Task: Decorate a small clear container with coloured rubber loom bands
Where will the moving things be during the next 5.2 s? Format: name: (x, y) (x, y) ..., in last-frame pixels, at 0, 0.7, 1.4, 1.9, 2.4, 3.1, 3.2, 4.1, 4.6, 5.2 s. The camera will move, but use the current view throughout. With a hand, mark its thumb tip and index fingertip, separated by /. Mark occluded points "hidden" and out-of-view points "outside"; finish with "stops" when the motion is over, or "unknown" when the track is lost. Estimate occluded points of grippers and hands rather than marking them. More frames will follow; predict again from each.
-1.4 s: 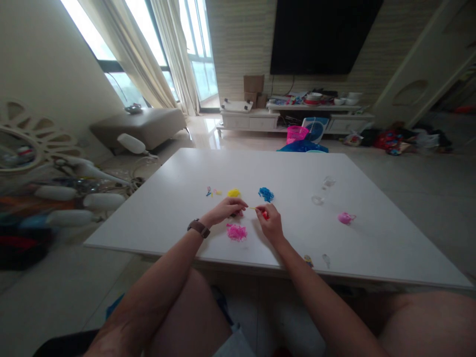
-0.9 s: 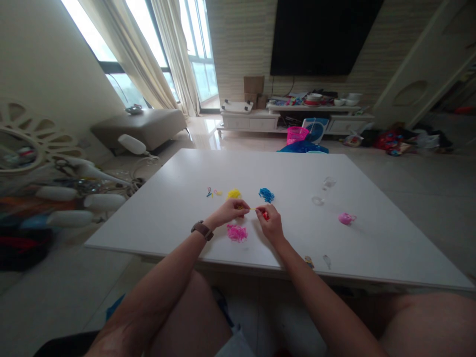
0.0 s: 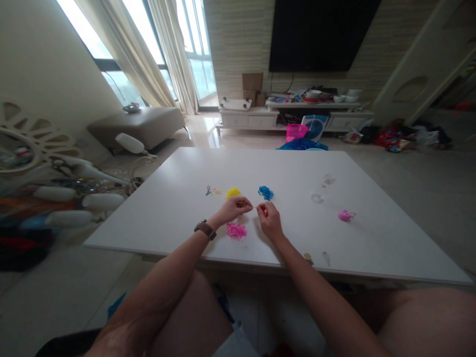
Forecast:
left hand: (253, 208)/(251, 209) (249, 203)/(246, 204) (244, 196)/(240, 198) (241, 193)/(240, 195) (229, 185)/(232, 189) (253, 209)/(256, 203) (253, 210)/(256, 204) (233, 191)/(231, 190) (207, 189)/(209, 187) (211, 196)/(212, 196)

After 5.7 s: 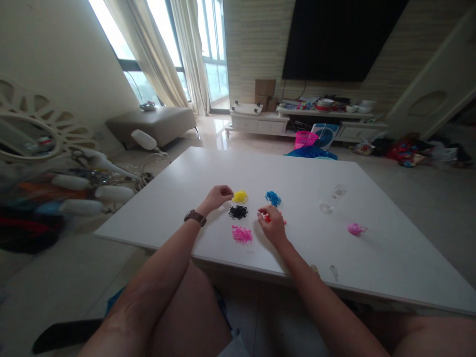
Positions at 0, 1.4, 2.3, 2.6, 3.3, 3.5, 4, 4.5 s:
small clump of blue loom bands: hidden (254, 191) (247, 195) (266, 192) hidden hidden hidden hidden
small clump of yellow loom bands: (224, 193) (224, 193) (224, 193) (224, 193) (225, 193) (225, 193) (233, 192) (242, 195)
left hand: (234, 196)/(232, 196) (224, 193)/(226, 191) (246, 198)/(247, 194) (238, 203)/(240, 204) (225, 194)/(226, 192) (223, 193)/(225, 195) (234, 191)/(233, 193) (242, 198)/(240, 198)
right hand: (259, 213)/(258, 213) (256, 190)/(258, 189) (250, 196)/(253, 190) (265, 190)/(268, 185) (278, 190)/(279, 191) (279, 191)/(280, 193) (261, 195)/(262, 195) (242, 197)/(242, 198)

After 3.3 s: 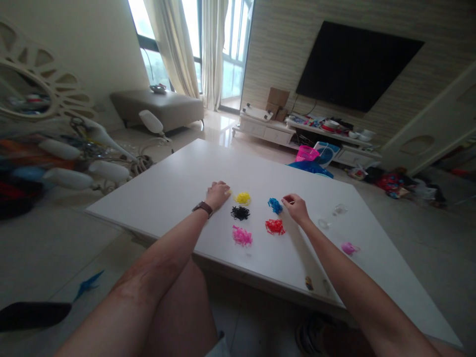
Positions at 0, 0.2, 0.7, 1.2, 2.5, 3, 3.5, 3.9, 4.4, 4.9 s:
small clump of yellow loom bands: (228, 192) (228, 192) (238, 193) (248, 197) (245, 200) hidden hidden hidden hidden hidden
pink loom band: (219, 186) (219, 186) (219, 186) (219, 186) hidden (221, 186) (232, 185) (262, 210) (258, 232) hidden
left hand: (229, 193)/(230, 191) (227, 192)/(229, 194) (240, 192)/(239, 194) (249, 200)/(247, 200) (235, 188)/(235, 188) (221, 190)/(224, 189) (233, 190)/(234, 188) (264, 215)/(263, 208) (245, 208)/(245, 204) (247, 212)/(246, 209)
right hand: (282, 199)/(283, 201) (284, 200)/(284, 202) (267, 201)/(267, 201) (249, 199)/(249, 200) (244, 202)/(244, 204) (249, 236)/(249, 236) (267, 224)/(267, 225) (262, 214)/(261, 212) (258, 233)/(256, 234) (303, 216)/(299, 214)

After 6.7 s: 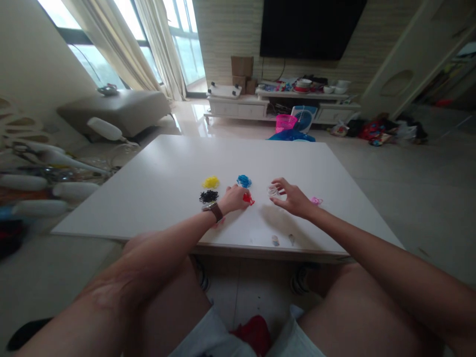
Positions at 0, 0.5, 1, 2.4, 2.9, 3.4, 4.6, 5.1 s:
small clear container: (274, 193) (267, 202) (267, 205) (264, 206) (263, 203) (266, 199) (269, 207) (269, 209)
left hand: (247, 204)/(248, 200) (250, 200)/(254, 200) (259, 201)/(258, 201) (253, 200)/(261, 191) (242, 183)/(247, 180) (238, 213)/(242, 201) (256, 204)/(257, 201) (258, 201)/(256, 199)
right hand: (272, 199)/(270, 186) (267, 205)/(263, 197) (262, 207)/(261, 201) (258, 208)/(261, 204) (263, 200)/(263, 190) (267, 197)/(269, 187) (261, 208)/(259, 202) (258, 206)/(259, 201)

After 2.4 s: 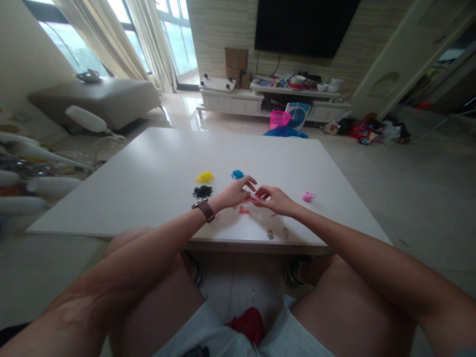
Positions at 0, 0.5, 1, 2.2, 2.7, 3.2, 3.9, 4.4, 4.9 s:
small clear container: (259, 201) (258, 198) (261, 193) (264, 202) (264, 204) (264, 205) (263, 205) (257, 192) (264, 190)
bunch of red loom bands: (249, 200) (240, 197) (240, 197) (246, 199) (246, 199) (245, 200) (246, 200) (243, 198) (243, 198)
left hand: (248, 195)/(256, 186) (237, 178)/(242, 175) (233, 208)/(237, 196) (251, 199)/(251, 196) (253, 196)/(251, 194) (252, 196)/(251, 189) (254, 194)/(252, 186) (245, 174)/(245, 172) (242, 215)/(247, 193)
right hand: (253, 203)/(256, 199) (258, 194)/(258, 184) (262, 191)/(264, 182) (256, 203)/(254, 197) (253, 200)/(254, 196) (252, 201)/(254, 196) (252, 200)/(254, 195) (259, 192)/(260, 179) (264, 191)/(266, 179)

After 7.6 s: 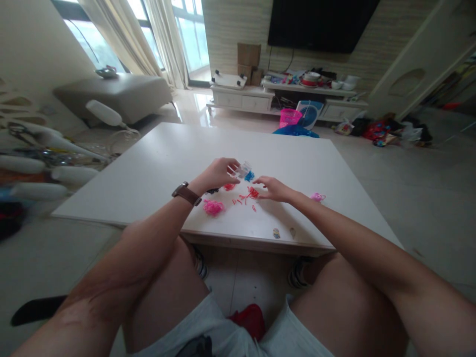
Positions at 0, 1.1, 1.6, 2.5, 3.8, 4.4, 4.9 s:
small clear container: (239, 177) (238, 186) (241, 188) (236, 168) (234, 178) (240, 181) (233, 164)
bunch of red loom bands: (253, 193) (256, 178) (251, 180) (233, 180) hidden (233, 192) (233, 176)
left hand: (239, 182)/(240, 172) (239, 193)/(243, 182) (245, 193)/(247, 183) (237, 175)/(236, 164) (234, 185)/(239, 176) (243, 188)/(245, 179) (236, 170)/(231, 161)
right hand: (256, 198)/(250, 186) (255, 181)/(253, 181) (252, 176)/(254, 175) (257, 207)/(251, 209) (256, 173)/(256, 174) (250, 172)/(251, 171) (243, 198)/(248, 199)

